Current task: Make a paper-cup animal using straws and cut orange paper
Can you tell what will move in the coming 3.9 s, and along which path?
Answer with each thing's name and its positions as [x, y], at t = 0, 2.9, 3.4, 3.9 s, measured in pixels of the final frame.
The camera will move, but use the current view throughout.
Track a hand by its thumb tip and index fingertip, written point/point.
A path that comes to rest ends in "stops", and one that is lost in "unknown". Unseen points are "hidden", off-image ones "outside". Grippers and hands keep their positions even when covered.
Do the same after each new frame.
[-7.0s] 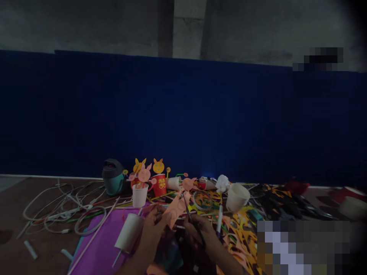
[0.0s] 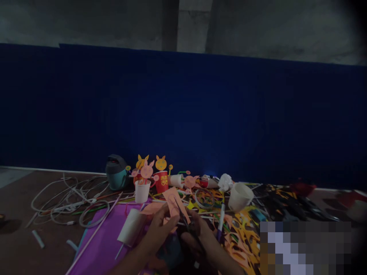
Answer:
orange paper piece: [175, 205] [178, 210] [179, 212] [178, 215]
left hand: [177, 214]/[179, 212] [176, 218]/[181, 210] [178, 215]/[179, 223] [177, 215]/[177, 224]

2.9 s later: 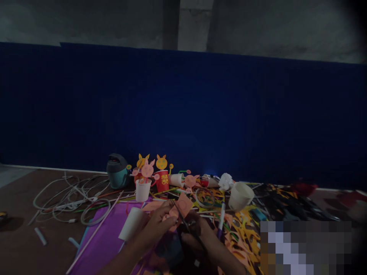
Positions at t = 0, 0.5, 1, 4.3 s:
orange paper piece: [179, 209] [179, 211] [178, 214] [176, 215]
left hand: [177, 217]/[181, 209] [178, 214]/[179, 222] [177, 214]/[177, 223] [174, 208]/[172, 218]
right hand: [183, 238]/[183, 217] [179, 240]/[178, 223] unknown

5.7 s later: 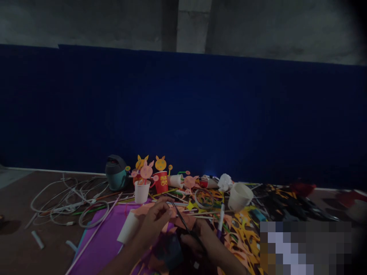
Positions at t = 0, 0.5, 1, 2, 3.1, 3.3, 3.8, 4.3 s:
black scissors: [187, 228] [187, 228] [187, 228] [202, 209] [193, 219] [191, 222] [185, 226] [186, 226]
orange paper piece: [174, 218] [174, 218] [173, 220] [164, 217] [175, 217] [178, 220] [172, 206] [175, 214]
left hand: [173, 209]/[170, 218] [172, 209]/[171, 218] [172, 209]/[169, 218] [171, 207]/[170, 216] [176, 214]/[177, 205] [179, 218]/[180, 221] [167, 207]/[168, 209] [175, 214]/[172, 221]

